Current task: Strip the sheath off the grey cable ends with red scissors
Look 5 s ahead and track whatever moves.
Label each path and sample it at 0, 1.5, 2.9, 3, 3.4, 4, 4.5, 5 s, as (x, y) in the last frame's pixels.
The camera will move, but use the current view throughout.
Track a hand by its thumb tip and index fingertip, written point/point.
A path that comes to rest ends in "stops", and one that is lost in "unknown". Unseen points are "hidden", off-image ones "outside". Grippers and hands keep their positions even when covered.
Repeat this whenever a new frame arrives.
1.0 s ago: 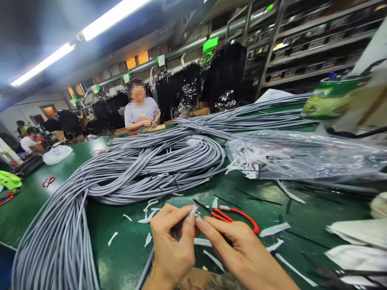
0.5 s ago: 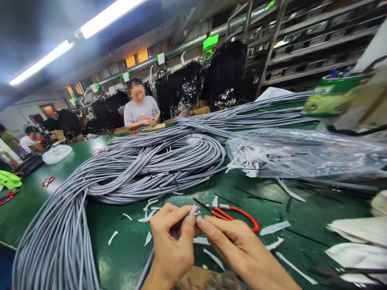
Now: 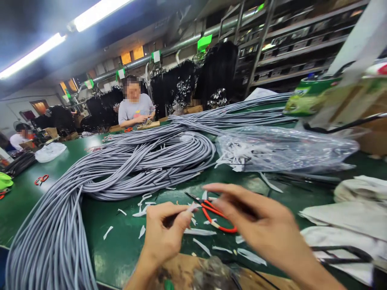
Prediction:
red-handled scissors: (212, 210) (212, 210) (211, 203) (210, 191) (198, 206) (202, 211) (206, 214) (271, 198)
grey cable: (184, 213) (183, 206) (167, 192) (164, 193) (164, 199) (174, 205) (170, 201) (173, 199)
left hand: (196, 213)/(205, 216) (184, 207)/(197, 207) (172, 192)/(176, 195) (170, 193)/(176, 198) (168, 192)/(175, 201) (181, 199)/(184, 221) (178, 197)/(184, 213) (179, 197)/(187, 209)
right hand: (215, 193)/(210, 193) (193, 201)/(210, 220) (216, 205)/(215, 204) (210, 196)/(206, 196) (188, 198)/(190, 194) (197, 201)/(190, 198) (202, 204)/(201, 210) (238, 170)/(252, 202)

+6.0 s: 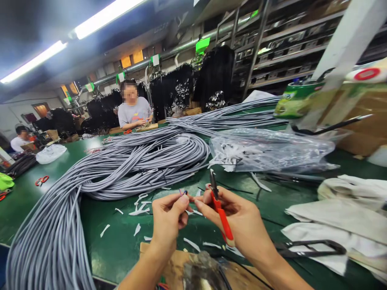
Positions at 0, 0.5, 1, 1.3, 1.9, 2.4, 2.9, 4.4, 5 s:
red-handled scissors: (220, 209) (217, 207) (217, 215) (217, 210) (197, 222) (197, 226) (198, 224) (216, 212) (216, 212)
grey cable: (183, 199) (181, 205) (178, 205) (178, 206) (170, 204) (169, 208) (170, 210) outside outside
left hand: (191, 194)/(194, 198) (193, 205)/(183, 197) (181, 199)/(193, 207) (180, 198)/(181, 199) (166, 208)/(182, 214) (173, 205)/(172, 206) (174, 209)/(172, 193) (151, 289)/outside (118, 165)/(120, 165)
right hand: (190, 202)/(204, 206) (188, 202)/(201, 207) (187, 206)/(201, 212) (189, 202)/(202, 210) (184, 207)/(187, 212) (184, 210)/(185, 216) (190, 213)/(187, 214) (179, 216)/(179, 223) (182, 206)/(178, 212)

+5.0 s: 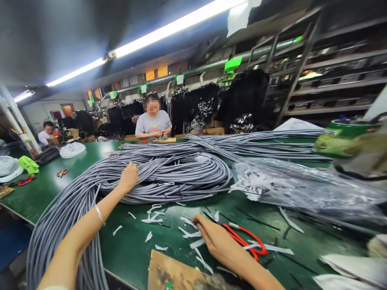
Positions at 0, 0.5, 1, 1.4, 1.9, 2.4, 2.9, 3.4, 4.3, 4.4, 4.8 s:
grey cable: (134, 167) (139, 183) (148, 215) (174, 222) (191, 222) (178, 217) (183, 223) (177, 216) (177, 224) (176, 225) (173, 219)
right hand: (197, 222)/(192, 228) (198, 226)/(188, 228) (175, 226)/(165, 212) (202, 209)/(202, 213) (190, 214)/(192, 222) (188, 216)/(191, 235) (187, 215)/(196, 240) (187, 224)/(192, 245) (190, 213)/(194, 236) (190, 218)/(191, 237) (187, 218)/(197, 242)

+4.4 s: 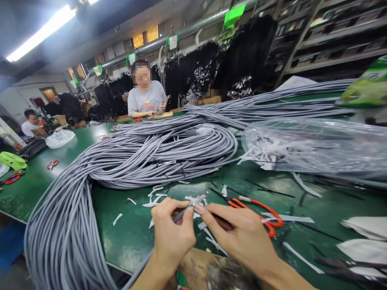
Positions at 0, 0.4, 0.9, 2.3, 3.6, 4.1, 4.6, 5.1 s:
grey cable: (183, 213) (179, 206) (184, 202) (191, 222) (192, 211) (185, 203) (183, 207) (181, 211)
left hand: (188, 207)/(194, 209) (188, 198)/(194, 212) (191, 200)/(192, 201) (201, 215)/(208, 233) (195, 207)/(200, 212) (188, 204)/(194, 199) (188, 205)/(195, 203) (188, 206)/(195, 205)
right hand: (201, 206)/(202, 224) (196, 205)/(209, 229) (201, 200)/(211, 224) (202, 198)/(222, 224) (204, 208)/(203, 222) (210, 191)/(211, 205) (208, 200)/(203, 205) (206, 205)/(203, 210)

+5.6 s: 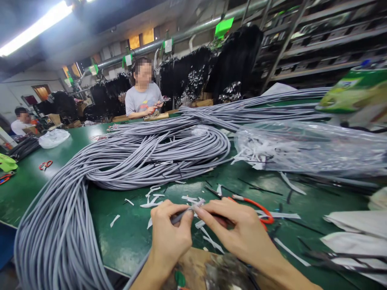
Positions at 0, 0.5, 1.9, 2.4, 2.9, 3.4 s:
grey cable: (182, 213) (179, 211) (185, 217) (188, 214) (176, 208) (183, 221)
left hand: (187, 210)/(193, 212) (181, 203)/(186, 203) (195, 209)/(199, 206) (187, 213)/(197, 209) (174, 200)/(184, 210) (180, 195)/(183, 209)
right hand: (196, 203)/(198, 219) (196, 207)/(206, 211) (202, 209)/(195, 212) (201, 209)/(192, 211) (199, 210)/(196, 215) (191, 216)/(197, 231)

